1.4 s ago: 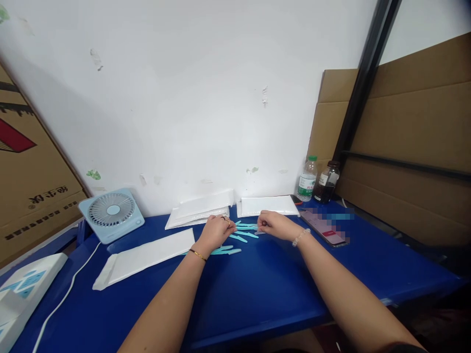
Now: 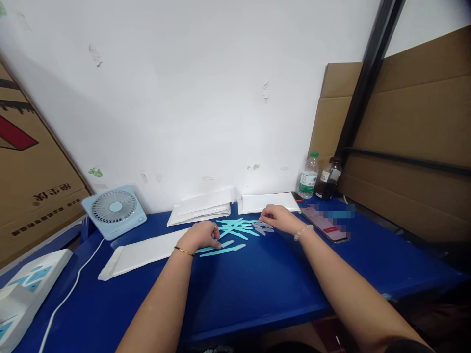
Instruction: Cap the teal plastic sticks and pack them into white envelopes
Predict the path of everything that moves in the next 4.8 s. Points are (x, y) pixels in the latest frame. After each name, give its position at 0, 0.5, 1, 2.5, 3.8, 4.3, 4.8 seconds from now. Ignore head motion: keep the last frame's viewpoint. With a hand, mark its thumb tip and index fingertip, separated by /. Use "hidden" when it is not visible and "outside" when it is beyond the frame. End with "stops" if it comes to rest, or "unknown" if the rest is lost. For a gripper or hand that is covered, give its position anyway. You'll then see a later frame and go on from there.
left hand: (221, 245)/(219, 238) (234, 233)/(235, 234) (231, 256)/(229, 249) (236, 219)/(230, 232) (239, 238)/(238, 236) (232, 226)/(231, 230) (231, 222)/(230, 227)
right hand: (260, 219)/(262, 222) (248, 226)/(251, 232) (257, 222)/(256, 225) (258, 209)/(261, 212) (264, 234)/(263, 233) (260, 225)/(258, 226) (246, 254)/(236, 256)

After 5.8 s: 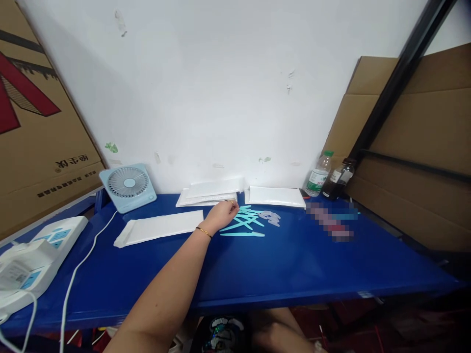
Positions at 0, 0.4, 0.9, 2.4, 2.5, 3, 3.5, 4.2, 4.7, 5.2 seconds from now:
left hand: (238, 209)/(237, 213) (242, 202)/(239, 207) (250, 203)/(241, 211) (252, 214)/(250, 222) (252, 215)/(249, 221) (247, 226)/(244, 222) (241, 217)/(241, 222) (241, 220)/(243, 221) (237, 218)/(236, 219) (239, 213)/(237, 215)

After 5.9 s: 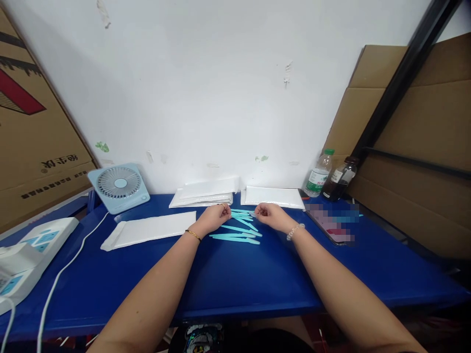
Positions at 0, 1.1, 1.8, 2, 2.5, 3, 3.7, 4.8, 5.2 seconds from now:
left hand: (232, 216)/(230, 217) (238, 223)/(237, 224) (234, 213)/(233, 215) (234, 213)/(233, 214) (240, 221)/(238, 222) (233, 220)/(233, 222) (237, 216)/(236, 216) (229, 213)/(227, 217) (230, 206)/(230, 210)
right hand: (259, 218)/(256, 217) (265, 218)/(265, 219) (261, 214)/(261, 213) (261, 214)/(260, 214) (260, 220)/(258, 219) (272, 218)/(272, 218) (257, 216)/(256, 217) (262, 215)/(261, 216) (258, 219)/(259, 220)

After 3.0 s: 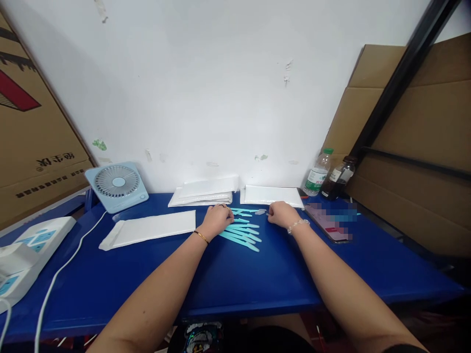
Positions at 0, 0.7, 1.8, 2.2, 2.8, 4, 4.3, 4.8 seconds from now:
left hand: (233, 219)/(232, 221) (237, 215)/(236, 216) (229, 212)/(227, 216) (230, 205)/(230, 210) (232, 208)/(232, 212) (231, 218)/(231, 218) (231, 221)/(230, 223) (233, 223)/(231, 223)
right hand: (271, 217)/(271, 217) (257, 215)/(256, 216) (261, 214)/(261, 215) (258, 218)/(258, 219) (258, 210)/(257, 210) (280, 218)/(280, 220) (268, 218)/(263, 214) (261, 217)/(260, 216)

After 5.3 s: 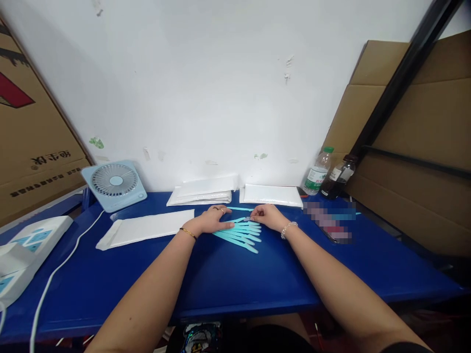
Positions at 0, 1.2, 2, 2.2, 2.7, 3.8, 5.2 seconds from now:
white padded envelope: (147, 227) (147, 227) (147, 227) (147, 227) (147, 227) (147, 227) (214, 201)
bunch of teal plastic sticks: (241, 232) (241, 232) (241, 232) (241, 232) (241, 232) hidden (271, 212)
left hand: (233, 228)/(232, 216) (237, 233)/(234, 211) (236, 222)/(233, 211) (237, 224)/(234, 211) (237, 235)/(234, 230) (263, 241)/(257, 238) (190, 190)/(186, 190)
right hand: (251, 219)/(252, 220) (267, 205)/(263, 203) (253, 215)/(252, 213) (252, 215)/(250, 213) (244, 234)/(241, 229) (242, 221)/(232, 221) (246, 209)/(253, 215)

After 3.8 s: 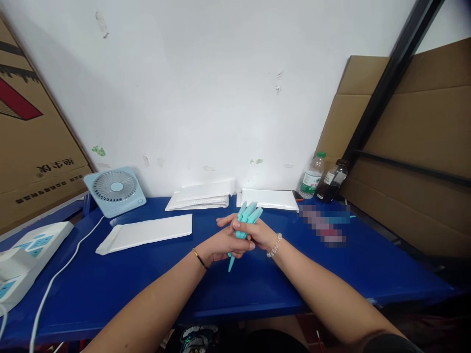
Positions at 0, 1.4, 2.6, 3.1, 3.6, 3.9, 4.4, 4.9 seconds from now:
white padded envelope: (146, 232) (212, 205) (217, 210) (208, 216) stops
bunch of teal plastic sticks: (244, 225) (255, 212) (263, 167) (225, 176) (219, 174) (217, 178) (232, 152) (209, 166)
left hand: (257, 243)/(253, 240) (188, 194)/(185, 195) (226, 222)/(222, 197) (224, 219)/(218, 194) (222, 217)/(216, 193) stops
right hand: (236, 224)/(227, 225) (241, 213)/(248, 218) (268, 154)/(257, 164) (225, 171)/(219, 183) (213, 167)/(207, 167) (215, 170)/(211, 167) (243, 112)/(218, 127) (208, 149)/(197, 164)

